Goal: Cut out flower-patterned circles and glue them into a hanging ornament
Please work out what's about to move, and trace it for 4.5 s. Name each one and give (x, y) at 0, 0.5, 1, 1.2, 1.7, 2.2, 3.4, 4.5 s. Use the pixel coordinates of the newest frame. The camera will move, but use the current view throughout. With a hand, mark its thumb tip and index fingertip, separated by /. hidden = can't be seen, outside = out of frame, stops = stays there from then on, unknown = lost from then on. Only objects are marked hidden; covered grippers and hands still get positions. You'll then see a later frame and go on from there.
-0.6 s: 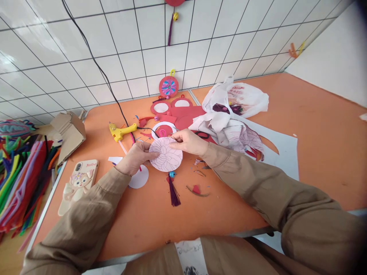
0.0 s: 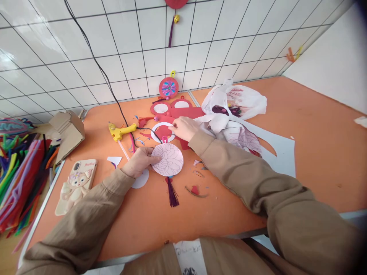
white paper ring: (163, 132) (163, 130) (168, 112) (167, 158) (170, 159) (170, 161) (173, 159) (173, 160)
left hand: (167, 160)/(164, 158) (170, 164)/(167, 161) (169, 162)/(166, 159) (169, 160)/(165, 158) (170, 160)/(165, 156) (171, 162)/(165, 157) (159, 142)/(162, 150) (172, 159)/(165, 156)
right hand: (170, 128)/(172, 129) (172, 125)/(172, 124) (180, 112)/(186, 115) (178, 147)/(185, 148) (180, 151)/(185, 153) (179, 151)/(184, 153) (181, 146)/(185, 148) (180, 147)/(181, 145)

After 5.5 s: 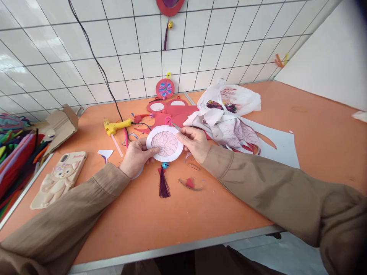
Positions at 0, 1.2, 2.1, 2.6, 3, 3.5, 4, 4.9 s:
flower-patterned paper circle: (165, 144) (164, 136) (163, 134) (163, 135) (163, 135) (162, 132) (158, 132) (158, 133)
white ornament disc with blue bell and tassel: (165, 165) (163, 160) (162, 157) (162, 156) (162, 157) (161, 156) (160, 157) (159, 160)
white paper ring: (165, 144) (164, 136) (163, 134) (163, 135) (163, 135) (162, 132) (158, 132) (158, 133)
left hand: (167, 149)/(159, 147) (168, 154)/(160, 151) (165, 145)/(161, 148) (164, 145)/(161, 149) (164, 145)/(160, 148) (159, 140)/(155, 148) (162, 143)/(158, 150) (164, 144)/(161, 145)
right hand: (173, 134)/(179, 139) (172, 133)/(178, 137) (170, 138)/(177, 139) (172, 134)/(178, 138) (171, 135)/(176, 138) (168, 137)/(175, 138) (167, 133)/(173, 132) (166, 124)/(177, 134)

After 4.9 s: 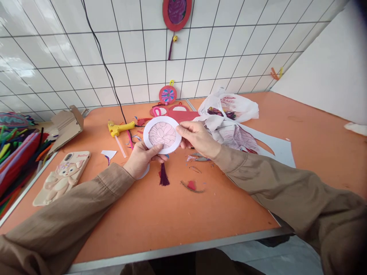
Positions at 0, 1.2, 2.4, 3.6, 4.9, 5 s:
flower-patterned paper circle: (162, 134) (161, 138) (166, 133) (164, 145) stops
white ornament disc with blue bell and tassel: (162, 161) (163, 163) (163, 160) (171, 165) stops
white paper ring: (162, 134) (160, 138) (157, 134) hidden (137, 137) (137, 137)
left hand: (169, 145)/(165, 147) (163, 141)/(165, 147) (148, 129)/(162, 138) unknown
right hand: (170, 126)/(180, 136) (175, 126)/(175, 131) (176, 129)/(177, 131) (173, 136)/(175, 139) (171, 133)/(178, 139) (171, 132)/(179, 139)

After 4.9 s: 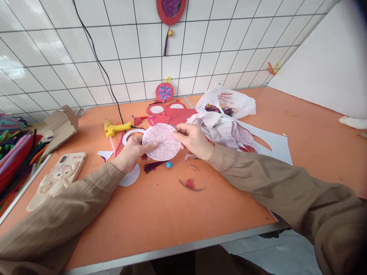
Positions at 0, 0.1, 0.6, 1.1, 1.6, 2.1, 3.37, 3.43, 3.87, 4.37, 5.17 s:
flower-patterned paper circle: (162, 142) (161, 142) (158, 139) (156, 138) (152, 135) (159, 139) (159, 142) (160, 142) (161, 142) (161, 143) (163, 152)
white ornament disc with blue bell and tassel: (169, 164) (168, 164) (167, 161) (166, 159) (161, 153) (165, 166) (166, 162) (166, 162) (166, 168) stops
black-handled scissors: hidden hidden (183, 136) (183, 134) (179, 130) (177, 121) (176, 131) (177, 131) (178, 130) (176, 131) (176, 133)
left hand: (163, 144)/(154, 149) (164, 145)/(154, 149) (159, 142)/(153, 147) (158, 140)/(152, 146) (153, 137)/(149, 143) (157, 141)/(154, 146) (161, 143)/(152, 143) (160, 142)/(151, 143) (154, 138)/(150, 148) (151, 138)/(150, 144) (164, 144)/(158, 148)
right hand: (167, 132)/(176, 138) (168, 131)/(176, 138) (181, 130)/(184, 132) (188, 139)/(188, 134) (180, 130)/(176, 126) (173, 125)/(173, 129) (170, 145)/(174, 133) (170, 145)/(174, 133) (170, 141)/(173, 132) (169, 144)/(173, 134) (163, 151)/(172, 138)

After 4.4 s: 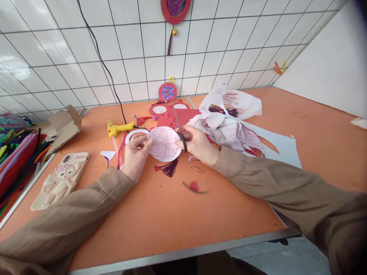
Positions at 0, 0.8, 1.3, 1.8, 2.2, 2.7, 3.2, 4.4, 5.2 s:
flower-patterned paper circle: (165, 144) (166, 153) (164, 152) (164, 152) (165, 153) (164, 153) (165, 153) (167, 157) (168, 158)
black-handled scissors: (180, 132) (180, 134) (180, 136) (183, 142) (183, 142) (183, 142) (185, 142) (187, 144) (189, 144)
left hand: (155, 138)/(153, 145) (168, 145)/(161, 149) (166, 143)/(162, 148) (165, 144)/(161, 148) (166, 145)/(164, 148) (166, 145)/(164, 150) (164, 145)/(163, 149) (172, 150)/(167, 154) (169, 148)/(166, 155)
right hand: (172, 144)/(177, 135) (167, 153)/(176, 139) (181, 151)/(178, 143) (188, 153)/(181, 149) (186, 153)/(181, 150) (186, 153)/(182, 150) (186, 153)/(184, 150) (190, 158)/(187, 152) (191, 161)/(192, 153)

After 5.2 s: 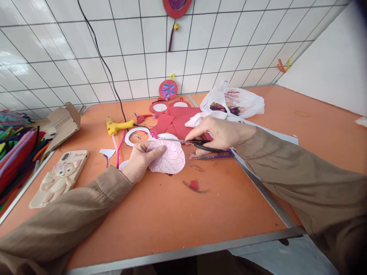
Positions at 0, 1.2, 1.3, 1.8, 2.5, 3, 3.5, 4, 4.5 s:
flower-patterned paper circle: (168, 157) (169, 159) (169, 159) (170, 160) (169, 160) (169, 160) (167, 159) (168, 162) (170, 165)
left hand: (169, 147)/(166, 154) (171, 148)/(171, 154) (171, 148)/(171, 155) (170, 149)/(171, 154) (171, 149)/(171, 154) (170, 149)/(171, 153) (167, 144)/(169, 152) (168, 146)/(170, 157) (168, 148)/(171, 160)

